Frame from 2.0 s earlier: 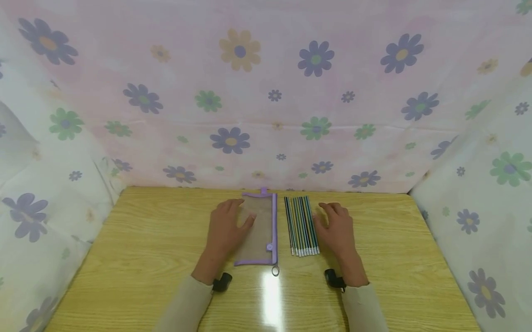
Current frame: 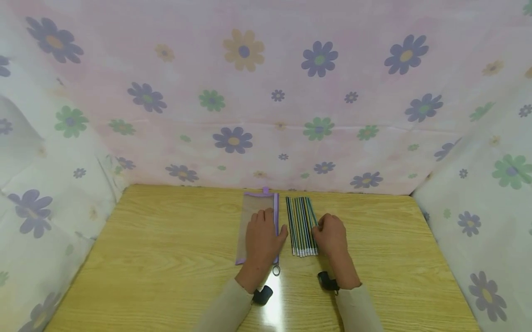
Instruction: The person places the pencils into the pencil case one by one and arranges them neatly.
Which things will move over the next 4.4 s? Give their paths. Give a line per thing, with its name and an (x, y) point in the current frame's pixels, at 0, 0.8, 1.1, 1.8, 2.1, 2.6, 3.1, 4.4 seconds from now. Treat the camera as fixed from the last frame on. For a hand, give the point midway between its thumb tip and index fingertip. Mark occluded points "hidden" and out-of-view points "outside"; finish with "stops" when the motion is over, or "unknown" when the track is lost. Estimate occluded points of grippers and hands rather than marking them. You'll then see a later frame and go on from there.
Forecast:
teal striped pencil: (316, 225) (317, 226) (317, 226) (315, 225) (311, 225) (302, 224) (291, 223) (276, 225)
right hand: (313, 227) (312, 234) (313, 234) (310, 230) (305, 228) (294, 227) (286, 224) (273, 226)

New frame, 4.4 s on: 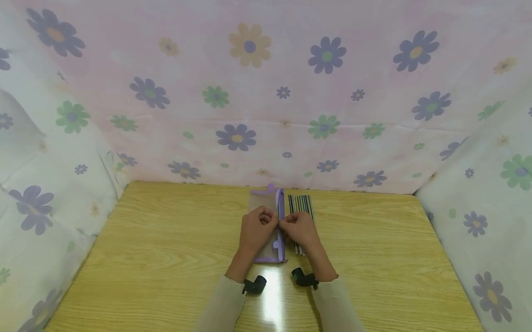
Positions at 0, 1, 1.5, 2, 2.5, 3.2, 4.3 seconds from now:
right hand: (276, 225) (286, 219) (298, 215) (309, 216) (309, 222) (308, 226) (305, 224)

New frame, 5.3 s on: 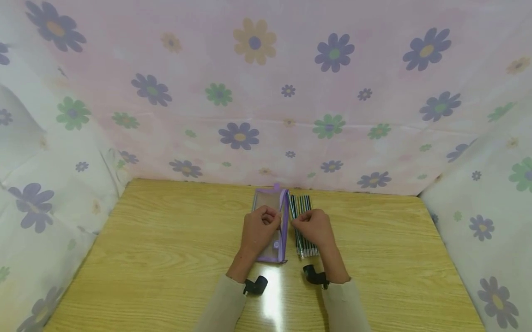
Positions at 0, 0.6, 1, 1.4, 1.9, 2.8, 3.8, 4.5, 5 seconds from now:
teal striped pencil: (294, 224) (289, 223) (287, 224) (283, 224) (281, 224) hidden hidden hidden hidden
right hand: (290, 224) (285, 221) (282, 220) (280, 222) (278, 221) (308, 218) (310, 228) (311, 227) (305, 226)

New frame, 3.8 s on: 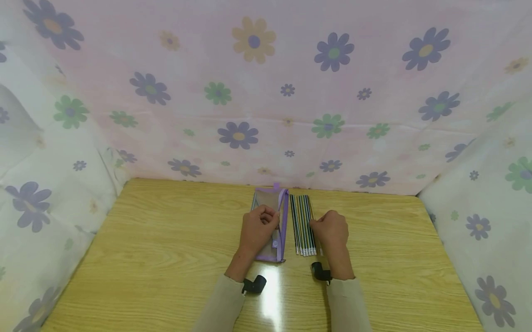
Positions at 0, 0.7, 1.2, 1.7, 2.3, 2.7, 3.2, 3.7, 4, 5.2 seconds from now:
yellow striped pencil: (313, 225) (313, 223) (308, 223) (298, 222) (291, 223) (287, 223) (283, 223) stops
right hand: (309, 228) (310, 227) (304, 226) (295, 225) (287, 224) (282, 224) (279, 221) stops

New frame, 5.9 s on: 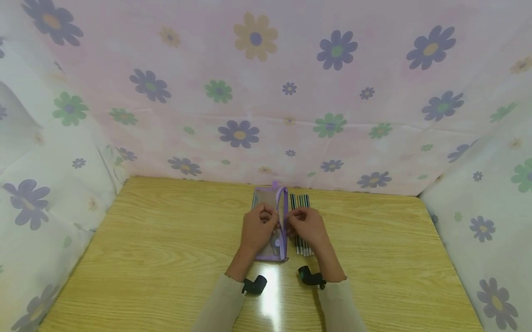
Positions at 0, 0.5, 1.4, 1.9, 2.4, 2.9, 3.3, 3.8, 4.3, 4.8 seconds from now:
dark blue striped pencil: hidden (311, 224) (312, 224) (306, 217) (295, 216) (285, 217) (282, 218) (281, 220) (279, 221) hidden
right hand: (283, 217) (308, 221) (308, 229) (301, 223) (290, 218) (281, 220) (279, 220) (279, 221) (278, 223) (289, 218)

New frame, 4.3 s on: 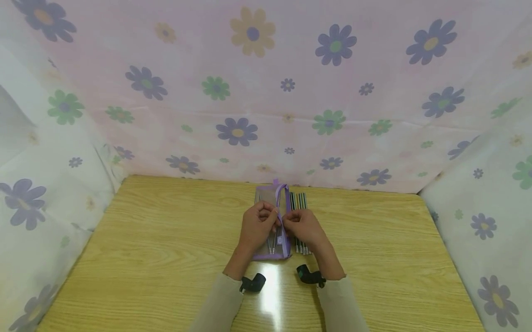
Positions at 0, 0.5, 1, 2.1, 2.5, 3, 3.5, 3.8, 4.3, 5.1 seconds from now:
green striped pencil: (308, 223) (308, 223) (308, 223) (307, 221) (302, 220) (292, 220) (287, 219) (286, 219) (285, 219) hidden
right hand: (277, 221) (288, 216) (307, 222) (305, 225) (298, 223) (289, 224) (284, 221) (283, 220) stops

